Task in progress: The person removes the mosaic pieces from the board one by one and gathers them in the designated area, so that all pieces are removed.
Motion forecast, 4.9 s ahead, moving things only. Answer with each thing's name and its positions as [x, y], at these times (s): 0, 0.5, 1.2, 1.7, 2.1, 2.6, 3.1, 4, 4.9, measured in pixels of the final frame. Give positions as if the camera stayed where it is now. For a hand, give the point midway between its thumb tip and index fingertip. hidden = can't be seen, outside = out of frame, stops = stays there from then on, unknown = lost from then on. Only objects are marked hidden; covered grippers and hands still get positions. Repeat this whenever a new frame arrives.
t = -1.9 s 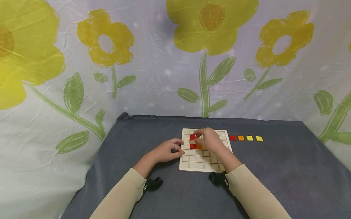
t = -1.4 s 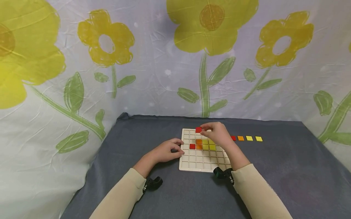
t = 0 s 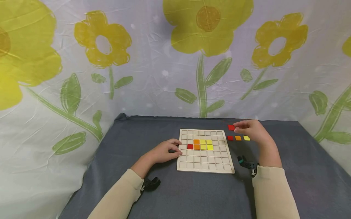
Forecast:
red square tile: [231, 127] [235, 138] [232, 145] stops
orange square tile: [196, 142] [196, 142] [196, 142] [196, 142] [196, 142] [196, 142] [196, 142] [195, 141] [201, 133]
right hand: [228, 128] [231, 137] [229, 143] [227, 132] [219, 126] [202, 129] [194, 137] [192, 140] [199, 132]

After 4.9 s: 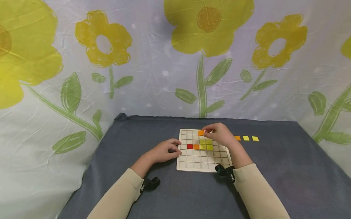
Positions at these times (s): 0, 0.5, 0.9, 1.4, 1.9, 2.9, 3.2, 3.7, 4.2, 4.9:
orange square tile: [201, 133] [212, 129] [222, 129] [235, 132] [241, 141] [241, 145] stops
right hand: [198, 132] [209, 128] [218, 128] [232, 131] [237, 140] [235, 134] [232, 128] [222, 124] [210, 128] [199, 141]

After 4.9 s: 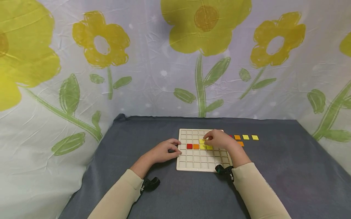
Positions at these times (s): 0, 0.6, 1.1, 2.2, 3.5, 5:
yellow square tile: [202, 142] [202, 141] [202, 139] [219, 126] [247, 132] [250, 144]
right hand: [199, 140] [198, 140] [198, 138] [215, 126] [243, 132] [237, 128]

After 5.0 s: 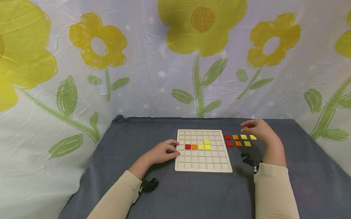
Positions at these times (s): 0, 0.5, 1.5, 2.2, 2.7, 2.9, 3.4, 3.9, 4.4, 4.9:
yellow square tile: [207, 142] [207, 142] [207, 142] [207, 138] [212, 131] [217, 128] [231, 126] [244, 128] [254, 135] [255, 143]
right hand: [235, 128] [215, 130] [203, 142] [202, 136] [209, 129] [214, 127] [228, 125] [241, 128] [252, 135] [254, 142]

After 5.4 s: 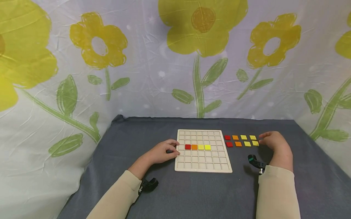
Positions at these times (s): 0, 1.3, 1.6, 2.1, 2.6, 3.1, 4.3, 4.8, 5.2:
red square tile: [188, 147] [188, 147] [188, 147] [188, 147] [187, 147] [187, 146] [192, 145] [202, 142] [212, 140]
right hand: [254, 139] [206, 131] [196, 137] [185, 148] [186, 148] [186, 146] [188, 145] [199, 143] [209, 140]

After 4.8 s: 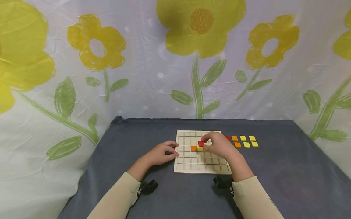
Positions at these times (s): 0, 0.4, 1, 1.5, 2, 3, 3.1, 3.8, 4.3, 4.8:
red square tile: [201, 144] [211, 141] [227, 141] [232, 149] [230, 153] stops
right hand: [198, 144] [208, 141] [222, 141] [228, 149] [227, 152] [214, 135] [212, 135] [194, 144] [190, 149] [191, 148]

